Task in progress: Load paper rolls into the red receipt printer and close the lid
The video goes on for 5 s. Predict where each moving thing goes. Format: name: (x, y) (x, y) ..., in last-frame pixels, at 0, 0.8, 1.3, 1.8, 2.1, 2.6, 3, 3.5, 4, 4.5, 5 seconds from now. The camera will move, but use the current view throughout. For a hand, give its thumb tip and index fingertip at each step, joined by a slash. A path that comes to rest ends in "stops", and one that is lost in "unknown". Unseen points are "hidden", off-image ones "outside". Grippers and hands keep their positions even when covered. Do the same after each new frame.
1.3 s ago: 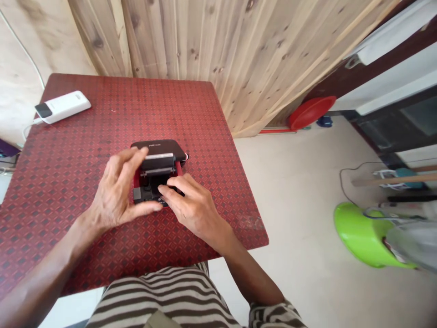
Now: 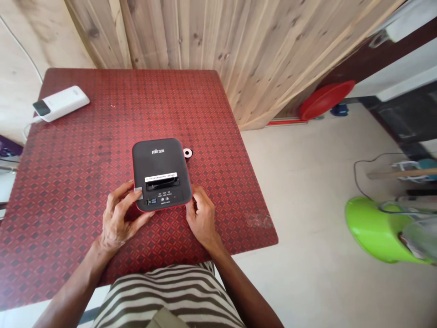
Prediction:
dark paper roll with bluish tail: (159, 182) (159, 182) (154, 168) (204, 183) (195, 187) stops
black paper roll with white end: (187, 153) (187, 153) (187, 153) (187, 153) (187, 153) (186, 153) (162, 172) (154, 170) (153, 169) (157, 169) (157, 169)
left hand: (151, 208)/(139, 190) (150, 208)/(139, 192) (148, 208)/(138, 193) (150, 207)/(139, 190) (150, 207)/(139, 190) (150, 207)/(138, 190) (150, 209)/(138, 191) (149, 209)/(139, 190) (147, 214)/(134, 190) (158, 180)/(139, 126) (160, 207)/(158, 176)
right hand: (191, 196)/(181, 190) (188, 182)/(177, 173) (156, 166)/(152, 170) (199, 187)/(201, 177) (194, 196)/(192, 180) (185, 160)/(181, 149) (174, 173)/(162, 165) (161, 163)/(158, 170) (160, 187)/(154, 185) (168, 188)/(158, 192) (174, 193)/(160, 188)

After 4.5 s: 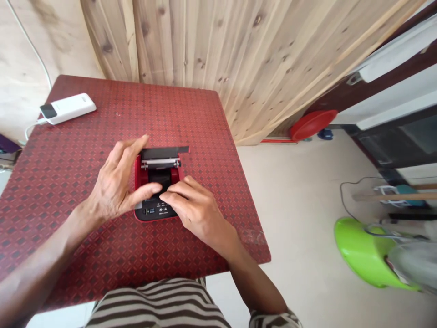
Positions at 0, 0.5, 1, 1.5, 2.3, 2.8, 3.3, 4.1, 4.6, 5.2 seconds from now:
dark paper roll with bluish tail: (193, 199) (193, 199) (193, 199) (193, 199) (193, 199) (193, 199) (193, 199) (192, 199) (158, 178) (157, 180)
black paper roll with white end: (160, 178) (160, 178) (160, 178) (160, 178) (160, 178) (154, 176) (202, 154) (189, 165) stops
left hand: (160, 189)/(148, 137) (158, 216)/(160, 186) (149, 217)/(144, 195) (146, 216)/(139, 199) (147, 216)/(139, 199) (146, 215)/(138, 198) (149, 215)/(140, 196) (149, 215)/(140, 196) (147, 217)/(139, 198) (147, 220)/(139, 198)
right hand: (169, 197)/(158, 201) (173, 203)/(161, 197) (196, 174)/(192, 175) (196, 175)/(191, 175) (185, 175)/(180, 174) (156, 171)/(151, 174) (195, 163)/(199, 153) (192, 205)/(189, 196) (163, 176)/(157, 179) (164, 178)/(149, 181)

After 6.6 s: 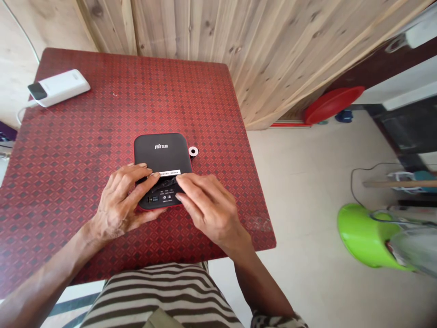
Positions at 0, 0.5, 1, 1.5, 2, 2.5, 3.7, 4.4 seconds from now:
dark paper roll with bluish tail: hidden hidden hidden hidden (162, 164) hidden (197, 196) (197, 196)
black paper roll with white end: (193, 152) (193, 152) (193, 152) (193, 152) (193, 152) hidden (194, 148) (154, 166)
left hand: (161, 204)/(159, 177) (151, 212)/(127, 185) (150, 207)/(139, 190) stops
right hand: (182, 195)/(176, 182) (204, 176)/(201, 177) (205, 176)/(201, 176) (205, 176)/(201, 176) (172, 167)/(166, 168) unknown

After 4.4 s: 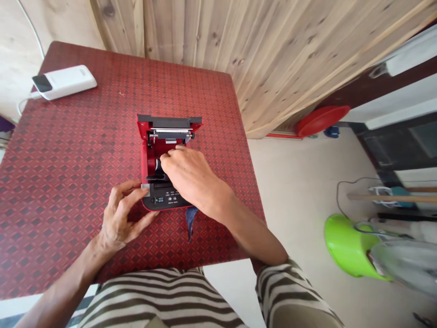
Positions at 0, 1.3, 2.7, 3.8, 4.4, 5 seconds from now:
black paper roll with white end: (162, 167) hidden hidden (162, 165) (191, 155) (197, 158)
left hand: (153, 207)/(145, 189) (168, 217)/(168, 170) (152, 207)/(146, 187) stops
right hand: (167, 165)/(163, 169) (178, 197)/(171, 198) (191, 179)/(184, 177) (164, 158)/(158, 162) (188, 161)/(183, 151) (196, 170)/(199, 150)

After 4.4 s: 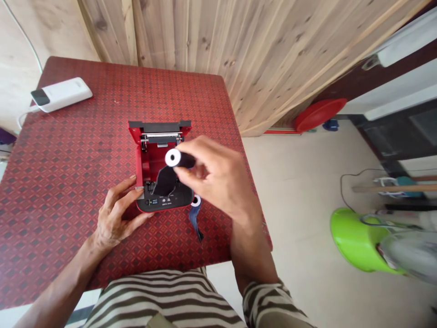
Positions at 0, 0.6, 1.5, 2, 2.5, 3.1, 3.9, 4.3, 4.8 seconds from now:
dark paper roll with bluish tail: (195, 201) (195, 201) (157, 169) (157, 173) (162, 172) stops
black paper roll with white end: (179, 159) (191, 160) stops
left hand: (150, 209)/(141, 190) (150, 207)/(142, 189) (151, 210)/(141, 190) (150, 211)/(141, 189) (160, 169)/(140, 113) (162, 208)/(160, 179) (151, 211)/(141, 191) stops
right hand: (180, 164)/(174, 155) (191, 172)/(194, 153) (163, 166)/(156, 170) (164, 170)/(150, 173) (172, 187)/(161, 187) (178, 199)/(169, 191) (201, 173)/(197, 175) (201, 174)/(197, 175) (197, 171)/(190, 169)

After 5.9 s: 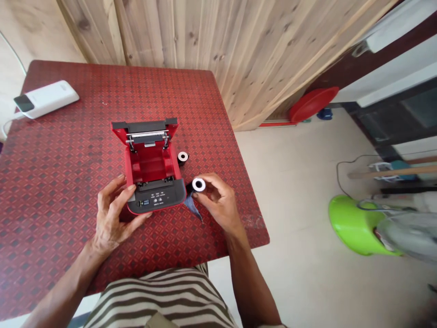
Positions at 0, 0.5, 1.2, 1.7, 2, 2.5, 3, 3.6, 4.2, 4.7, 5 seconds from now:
dark paper roll with bluish tail: (198, 186) (189, 189) stops
black paper roll with white end: (182, 158) (182, 158) (150, 171) (149, 171) (148, 170) (152, 171) stops
left hand: (148, 209)/(133, 187) (147, 208)/(134, 186) (148, 210)/(132, 187) (147, 210)/(133, 187) (141, 217)/(125, 181) (134, 166)/(124, 115) (157, 214)/(151, 178) (147, 212)/(129, 191) (145, 210)/(132, 194) stops
right hand: (192, 192)/(194, 183) (198, 171)/(193, 160) (159, 171)/(150, 170) (150, 164)/(147, 170) (150, 182)/(142, 182) (163, 191)/(153, 195) (170, 194)/(158, 188) (188, 160)/(183, 159) stops

